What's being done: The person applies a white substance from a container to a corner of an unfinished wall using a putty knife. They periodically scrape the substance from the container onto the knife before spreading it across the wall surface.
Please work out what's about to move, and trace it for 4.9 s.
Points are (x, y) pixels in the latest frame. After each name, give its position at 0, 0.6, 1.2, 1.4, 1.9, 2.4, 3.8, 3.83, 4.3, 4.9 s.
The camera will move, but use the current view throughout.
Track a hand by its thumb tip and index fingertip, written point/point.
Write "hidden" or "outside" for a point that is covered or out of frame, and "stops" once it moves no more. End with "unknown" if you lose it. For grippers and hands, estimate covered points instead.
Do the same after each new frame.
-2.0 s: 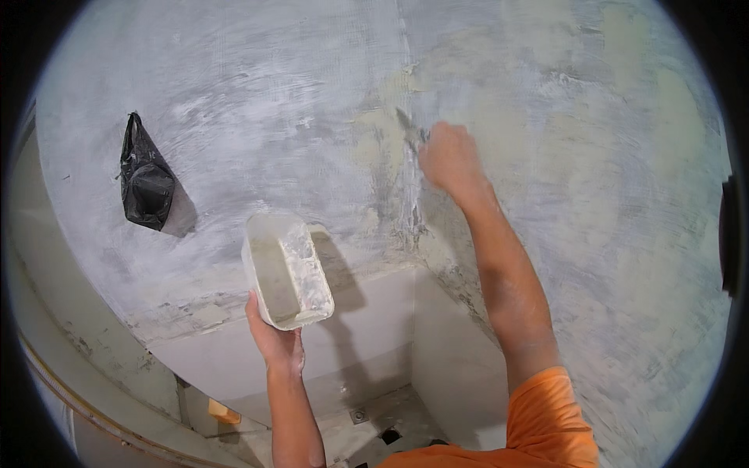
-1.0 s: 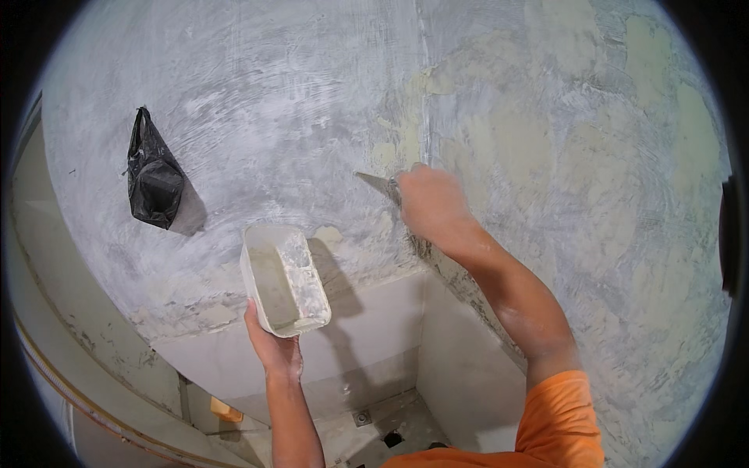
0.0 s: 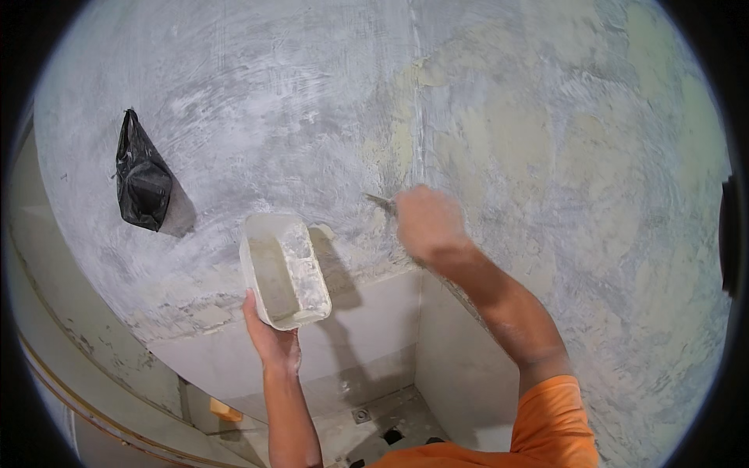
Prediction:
white plastic putty container: (284, 270) (292, 268) (290, 277) (289, 279) (291, 301) (301, 300) (303, 314) (305, 314) (322, 320) (251, 315)
putty knife with red and black handle: (387, 205) (394, 208) (412, 255) (411, 223) (387, 276) (367, 313) (356, 323) (356, 323) (371, 336) (358, 347)
left hand: (247, 292)/(269, 276) (253, 288)/(276, 274) (253, 297)/(272, 283) (253, 298)/(272, 286) (260, 316)/(276, 307) (274, 327)/(293, 310) (287, 338)/(283, 322) (288, 338)/(283, 321) (301, 339)/(297, 326) (246, 346)/(231, 327)
right hand: (414, 207)/(410, 202) (418, 217)/(415, 209) (414, 271)/(410, 260) (425, 238)/(420, 226) (396, 289)/(394, 277) (383, 320)/(369, 326) (369, 335)/(362, 345) (369, 335)/(361, 345) (364, 336)/(358, 332) (381, 363)/(375, 345)

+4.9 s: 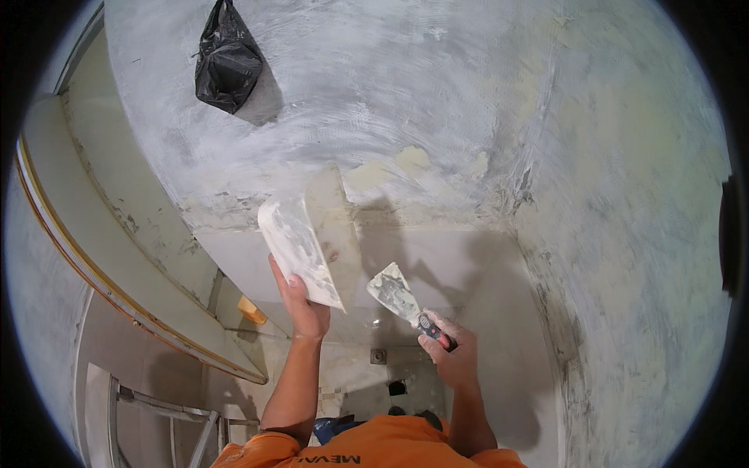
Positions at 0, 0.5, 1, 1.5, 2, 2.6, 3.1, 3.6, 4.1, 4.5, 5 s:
white plastic putty container: (311, 239) (346, 272) (369, 294) (330, 276) (335, 277) (404, 295) (358, 271) (343, 279) (358, 305) (375, 320) (361, 287)
putty knife with red and black handle: (411, 311) (421, 303) (440, 296) (459, 300) (446, 302) (455, 307) (445, 316) (393, 332) (385, 346) (384, 339) (377, 317)
left hand: (292, 274)/(284, 243) (336, 315)/(322, 270) (342, 314)/(345, 284) (289, 291)/(315, 273) (290, 287)/(318, 270) (362, 295)/(378, 283) (313, 275)/(342, 269) (299, 283)/(320, 269) (333, 293)/(344, 276) (370, 299)/(375, 295) (330, 275)/(348, 278)
right hand: (425, 338)/(428, 316) (424, 332)/(435, 309) (443, 323)/(443, 307) (465, 317)/(453, 323) (456, 315)/(439, 332) (458, 326)/(456, 348) (456, 323)/(437, 342) (410, 357)/(404, 334) (407, 356)/(400, 347) (390, 339)/(389, 337) (396, 332)/(398, 317)

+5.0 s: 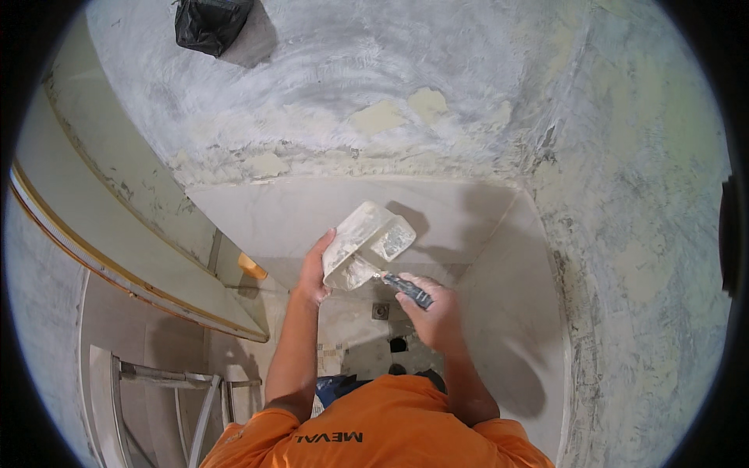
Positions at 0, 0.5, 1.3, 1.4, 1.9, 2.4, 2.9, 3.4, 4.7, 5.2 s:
white plastic putty container: (365, 242) (363, 240) (359, 229) (358, 228) (380, 223) (386, 219) (372, 189) (367, 137) (359, 111) (361, 123)
putty knife with red and black handle: (383, 277) (366, 292) (393, 269) (389, 265) (382, 278) (387, 287) (437, 238) (479, 103) outside (461, 160)
left hand: (331, 230)/(351, 232) (329, 224)/(349, 225) (317, 222)/(341, 218) (317, 224)/(340, 218) (344, 218)/(353, 210) (347, 218)/(360, 209) (332, 208)/(365, 198) (320, 159)/(352, 147) (302, 131)/(339, 120) (321, 141)/(340, 133)
right hand: (404, 294)/(406, 277) (384, 312)/(377, 289) (410, 297)/(402, 285) (401, 292)/(400, 281) (382, 289)/(378, 296) (402, 285)/(383, 292) (449, 260)/(421, 254) (487, 131)/(481, 119) (508, 41)/(526, 15) (465, 202)/(476, 170)

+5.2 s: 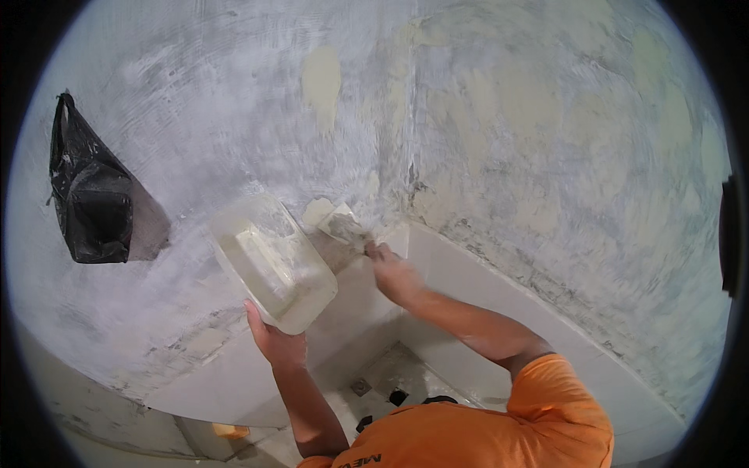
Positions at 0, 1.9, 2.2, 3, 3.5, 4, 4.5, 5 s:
white plastic putty container: (274, 262) (270, 291) (248, 311) (222, 342) (221, 345) (235, 326) (229, 331) (263, 308)
putty knife with red and black handle: (357, 238) (372, 228) (316, 207) (336, 224) (290, 174) (325, 246) (299, 228) (326, 196)
left hand: (257, 299)/(259, 280) (242, 330)/(254, 305) (226, 350)/(235, 325) (210, 385)/(214, 360) (207, 386)/(212, 362) (214, 364)/(223, 339) (214, 367)/(221, 344) (238, 344)/(250, 318)
right hand: (381, 265)/(372, 237) (382, 253)/(384, 259) (335, 211)/(335, 239) (349, 239)/(367, 262) (300, 228)/(302, 184) (337, 267)/(344, 241) (303, 266)/(317, 236) (336, 223)/(348, 220)

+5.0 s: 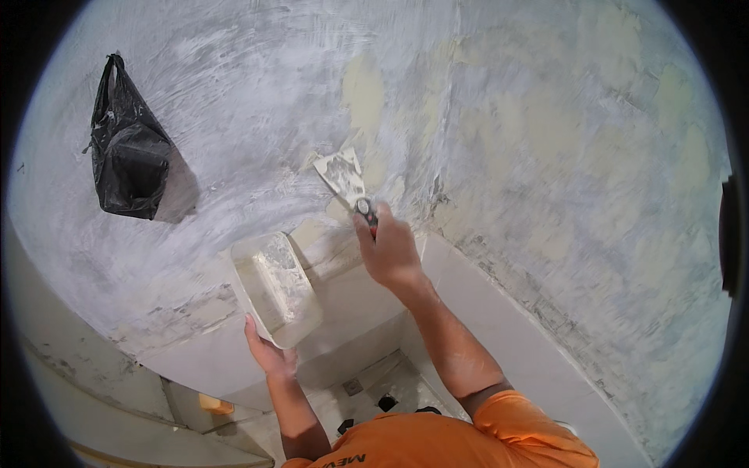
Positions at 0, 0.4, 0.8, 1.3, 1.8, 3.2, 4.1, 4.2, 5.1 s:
white plastic putty container: (275, 288) (252, 302) (242, 310) (274, 308) (268, 320) (252, 334) (265, 339) (266, 337) (267, 332)
putty knife with red and black handle: (353, 192) (337, 192) (343, 253) (340, 296) (328, 304) (326, 316) (345, 304) (341, 300) (302, 316)
left hand: (244, 317)/(261, 295) (225, 334)/(238, 312) (215, 344)/(227, 321) (252, 338)/(255, 314) (248, 349)/(247, 325) (231, 367)/(238, 340) (235, 365)/(247, 346) (238, 364)/(248, 343) (228, 352)/(245, 326)
right hand: (359, 219)/(371, 218) (332, 223)/(344, 224) (357, 266)/(347, 281) (354, 302)/(341, 318) (344, 314)/(334, 329) (341, 327)/(342, 339) (357, 330)/(357, 311) (359, 328)/(356, 310) (328, 338)/(321, 313)

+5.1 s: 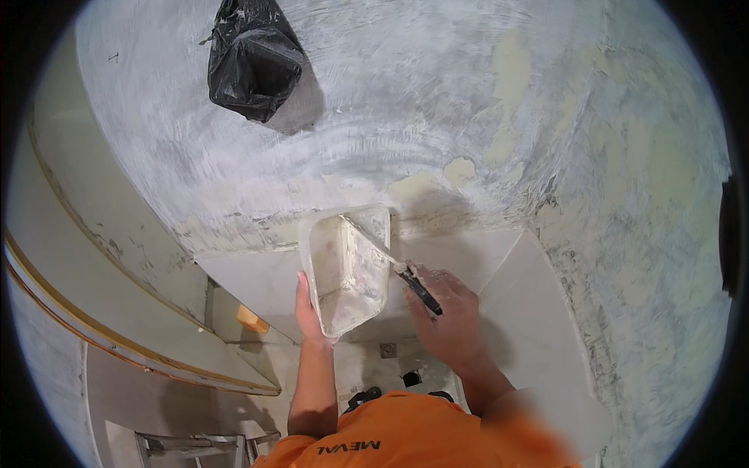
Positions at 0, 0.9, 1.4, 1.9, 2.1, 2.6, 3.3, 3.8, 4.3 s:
white plastic putty container: (344, 268) (325, 268) (323, 272) (352, 244) (361, 239) (315, 200) (329, 210) (346, 212) (342, 218)
putty knife with red and black handle: (393, 262) (369, 294) (352, 301) (366, 287) (397, 247) (479, 82) (483, 62) (437, 158) (453, 46)
left hand: (297, 274)/(324, 255) (278, 276)/(302, 254) (276, 282)/(297, 254) (305, 260)/(334, 243) (316, 249)/(337, 231) (265, 223)/(295, 195) (280, 229)/(306, 204) (298, 225)/(321, 207) (302, 232)/(322, 214)
right hand: (411, 293)/(414, 265) (387, 317)/(388, 296) (375, 319)/(381, 324) (378, 301)/(372, 315) (412, 261)/(403, 275) (492, 114)/(505, 87) (487, 98)/(502, 71) (432, 200)/(438, 168) (454, 86)/(463, 54)

